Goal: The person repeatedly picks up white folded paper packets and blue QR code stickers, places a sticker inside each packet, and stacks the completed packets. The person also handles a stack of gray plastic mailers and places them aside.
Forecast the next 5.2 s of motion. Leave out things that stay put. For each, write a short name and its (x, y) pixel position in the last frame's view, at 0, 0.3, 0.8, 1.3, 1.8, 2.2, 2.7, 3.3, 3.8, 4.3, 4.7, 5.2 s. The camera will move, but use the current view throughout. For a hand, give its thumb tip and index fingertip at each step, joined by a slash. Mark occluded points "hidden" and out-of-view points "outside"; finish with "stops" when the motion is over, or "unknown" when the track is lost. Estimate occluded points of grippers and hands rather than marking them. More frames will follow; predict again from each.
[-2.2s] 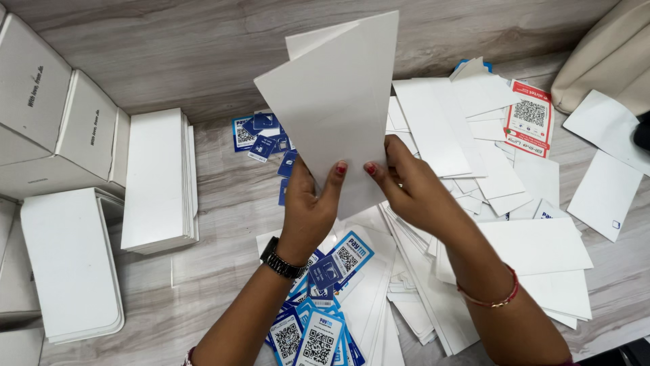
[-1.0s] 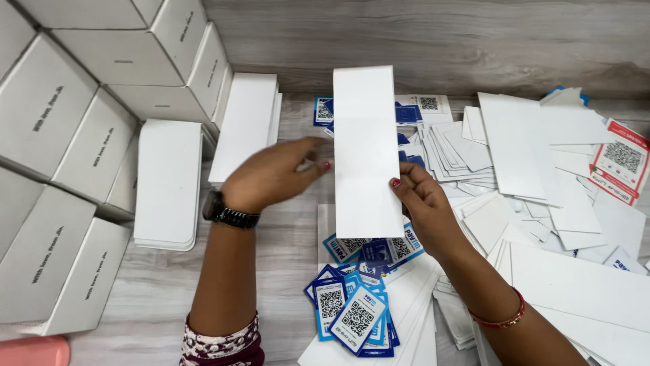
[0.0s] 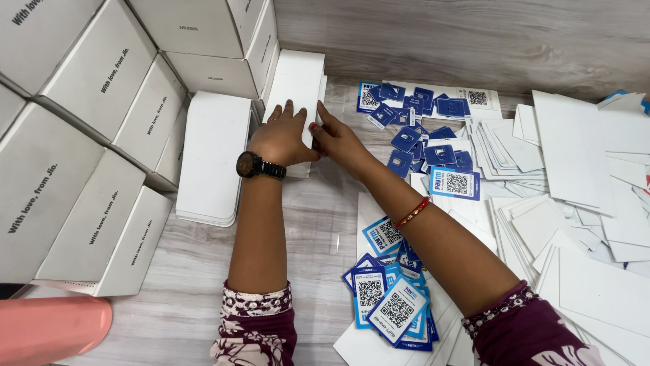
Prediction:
bundle of white paper packets: (569, 149) (569, 149) (569, 149) (569, 149) (569, 149) (572, 150) (554, 138) (373, 135) (361, 140) (358, 140) (363, 142) (363, 145)
glossy white paper packet: hidden hidden hidden hidden hidden hidden hidden hidden (387, 290) (387, 290) (415, 270) (430, 249)
pile of blue QR code stickers: (392, 288) (392, 288) (392, 288) (392, 288) (392, 288) (392, 288) (392, 288) (392, 288) (393, 280) (411, 209) (433, 142) (433, 142)
left hand: (319, 164)/(302, 112) (319, 164)/(301, 108) (322, 161)/(295, 105) (322, 156)/(293, 105) (317, 149)/(291, 105) (317, 153)/(294, 107) (412, 177)/(406, 138) (367, 156)/(375, 149) (348, 142)/(355, 137) stops
right hand: (311, 128)/(320, 104) (313, 128)/(319, 99) (310, 133)/(322, 101) (309, 134)/(322, 102) (315, 147)/(317, 120) (516, 144)/(579, 116) (542, 164)/(586, 137) (374, 191)/(398, 133) (380, 275)/(376, 236) (402, 257)/(388, 243) (417, 361)/(373, 305) (430, 301)/(396, 237)

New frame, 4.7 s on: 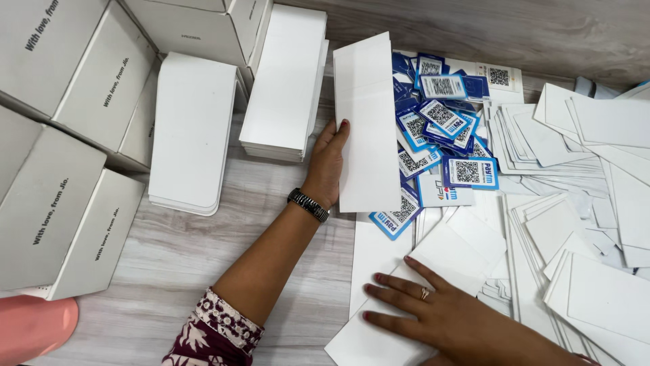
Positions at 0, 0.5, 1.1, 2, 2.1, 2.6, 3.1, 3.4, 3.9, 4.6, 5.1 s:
bundle of white paper packets: (367, 126) (369, 130) (383, 134) (409, 85) (404, 93) (396, 86) (400, 48) (324, 80) (296, 89) (288, 74) (280, 69)
bundle of white paper packets: hidden (441, 332) outside (461, 60) (441, 72) (395, 86) (399, 48) (325, 80) (298, 88) (291, 74) (283, 69)
glossy white paper packet: (416, 290) (436, 259) (452, 240) stops
left hand: (347, 123)/(358, 118) (348, 124)/(358, 116) (356, 130)/(364, 122) (375, 121)/(375, 102) (373, 124)/(370, 104) (369, 131)/(351, 105) (363, 113)/(347, 98) (317, 103)/(291, 77) (301, 108)/(273, 78) (314, 137)/(292, 85) (313, 119)/(289, 76)
right hand: outside/(364, 313) (425, 309)/(395, 238) (620, 160)/outside (438, 93)/(445, 79) (427, 102)/(433, 83) (397, 122)/(394, 99) (399, 114)/(400, 83) (343, 153)/(353, 108) (325, 159)/(330, 108) (333, 96)/(329, 72) (314, 73)/(322, 47)

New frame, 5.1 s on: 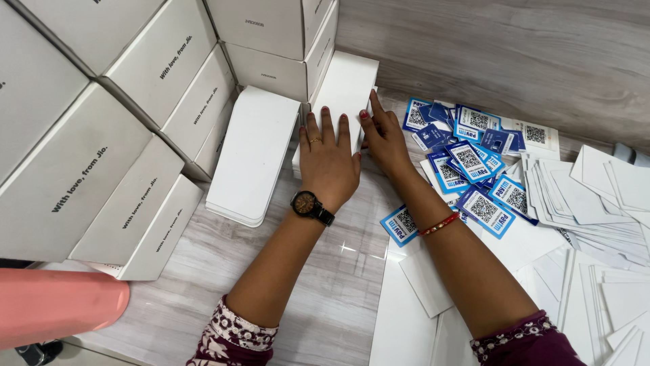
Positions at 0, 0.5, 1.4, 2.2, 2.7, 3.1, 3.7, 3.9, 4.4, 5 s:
glossy white paper packet: (467, 256) (467, 256) (467, 256) (479, 254) (441, 243) (432, 223) (429, 226) (423, 229) hidden hidden
bundle of lined white paper packets: hidden hidden hidden (546, 275) (546, 275) (533, 257) (472, 243) (456, 240) (456, 234) (408, 224)
white paper packet: (404, 325) (404, 325) (404, 325) (404, 325) (404, 325) (404, 325) (404, 325) (404, 325) (404, 325) (412, 307)
pile of blue QR code stickers: (472, 168) (472, 168) (472, 168) (509, 141) (517, 152) stops
left hand: (358, 154)/(343, 115) (360, 146)/(353, 136) (360, 149)/(363, 135) (453, 298)/(452, 250) (426, 272)/(411, 200) (401, 216)/(398, 194) (406, 215)/(403, 196) (402, 216)/(399, 191) (399, 207)/(402, 198) (375, 195)/(393, 207)
right hand: (363, 115)/(371, 94) (361, 120)/(372, 96) (365, 109)/(373, 87) (467, 159)/(466, 145) (503, 224)/(511, 210) (448, 292)/(486, 240) (429, 272)/(436, 235) (400, 290)/(405, 246) (527, 242)/(558, 205) (392, 356)/(394, 277)

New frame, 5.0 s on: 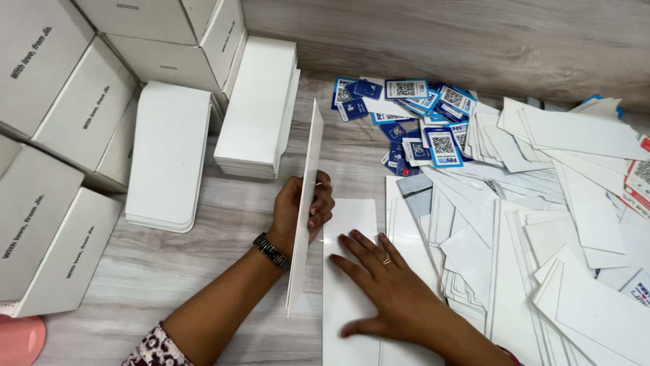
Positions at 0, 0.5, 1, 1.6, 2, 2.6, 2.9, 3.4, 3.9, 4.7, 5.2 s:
bundle of lined white paper packets: (306, 203) (329, 211) (350, 238) (356, 238) (356, 186) (351, 130) (343, 111) (338, 112) (272, 109) (237, 96) (246, 97)
white paper packet: (350, 285) (358, 236) (367, 223) (363, 234) (372, 183) (358, 131) (348, 112) hidden hidden hidden hidden
left hand: (307, 178)/(325, 188) (321, 180)/(336, 180) (348, 210)/(329, 164) (383, 243)/(347, 180) (359, 199)/(334, 163) (337, 173)/(330, 155) (328, 167)/(317, 156) (294, 152)/(323, 161) (330, 185)/(334, 181) (334, 186)/(333, 178) (340, 187)/(334, 166)
right hand: (342, 337)/(336, 258) (343, 319)/(330, 252) (375, 170)/(388, 150) (350, 156)/(379, 150) (392, 121)/(398, 106) (371, 155)/(361, 138) (357, 153)/(350, 140) (364, 136)/(357, 121) (298, 125)/(300, 112) (248, 162)/(286, 89) (244, 175)/(290, 99)

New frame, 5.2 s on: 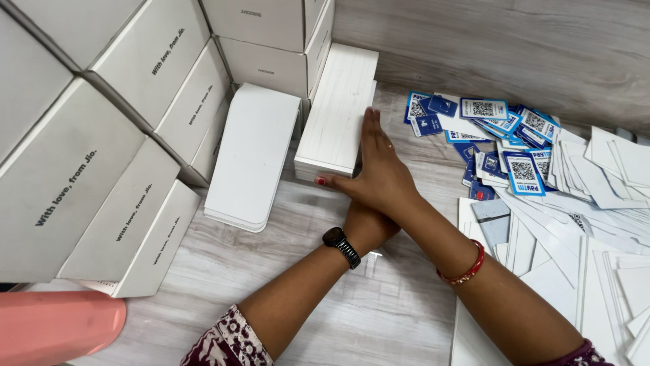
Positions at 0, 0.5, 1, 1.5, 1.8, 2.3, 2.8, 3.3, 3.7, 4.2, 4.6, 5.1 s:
pile of blue QR code stickers: (513, 134) (513, 134) (513, 134) (513, 134) (513, 134) (513, 134) (513, 134) (513, 134) (505, 133) (536, 133) (580, 144) (580, 144)
pile of dark blue SIM cards: (459, 142) (459, 142) (459, 142) (459, 142) (459, 142) (459, 142) (459, 142) (459, 142) (469, 152) (506, 155) hidden hidden
gray plastic mailers: (493, 222) (493, 222) (493, 222) (493, 222) (500, 202) (514, 233) (584, 285) outside outside (594, 182) (500, 147) (571, 161)
left hand: (406, 203)/(402, 182) (405, 207)/(403, 188) (441, 280)/(435, 233) (481, 365)/(483, 289) outside/(490, 298) (477, 316)/(483, 277) (503, 304)/(485, 243) (438, 152)/(431, 136) (472, 113)/(443, 97) (524, 127)/(536, 102) (457, 91)/(451, 84) (488, 111)/(483, 82)
right hand: (320, 182)/(371, 113) (327, 170)/(369, 123) (482, 318)/(510, 247) (513, 287)/(518, 248) (491, 224)/(504, 213) (487, 196)/(507, 190) (612, 168)/(619, 174) outside outside outside (505, 163)/(566, 103) outside

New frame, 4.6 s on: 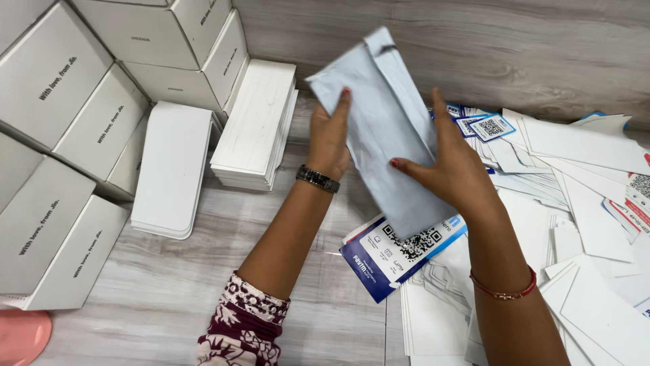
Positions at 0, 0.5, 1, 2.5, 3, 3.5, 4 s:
gray plastic mailers: (386, 137) (420, 150) (421, 151) (344, 167) (404, 190) (418, 183) (446, 88)
left hand: (349, 90)/(350, 84) (366, 105)/(359, 79) (347, 97)/(353, 96) (326, 112)/(316, 94) (374, 159)/(376, 160) (371, 151)/(375, 153) (379, 118)/(382, 110)
right hand: (399, 151)/(437, 91) (499, 128)/(498, 120) (506, 161)/(510, 151) (391, 164)/(383, 151) (416, 174)/(415, 163) (473, 182)/(470, 183) (570, 105)/(533, 101)

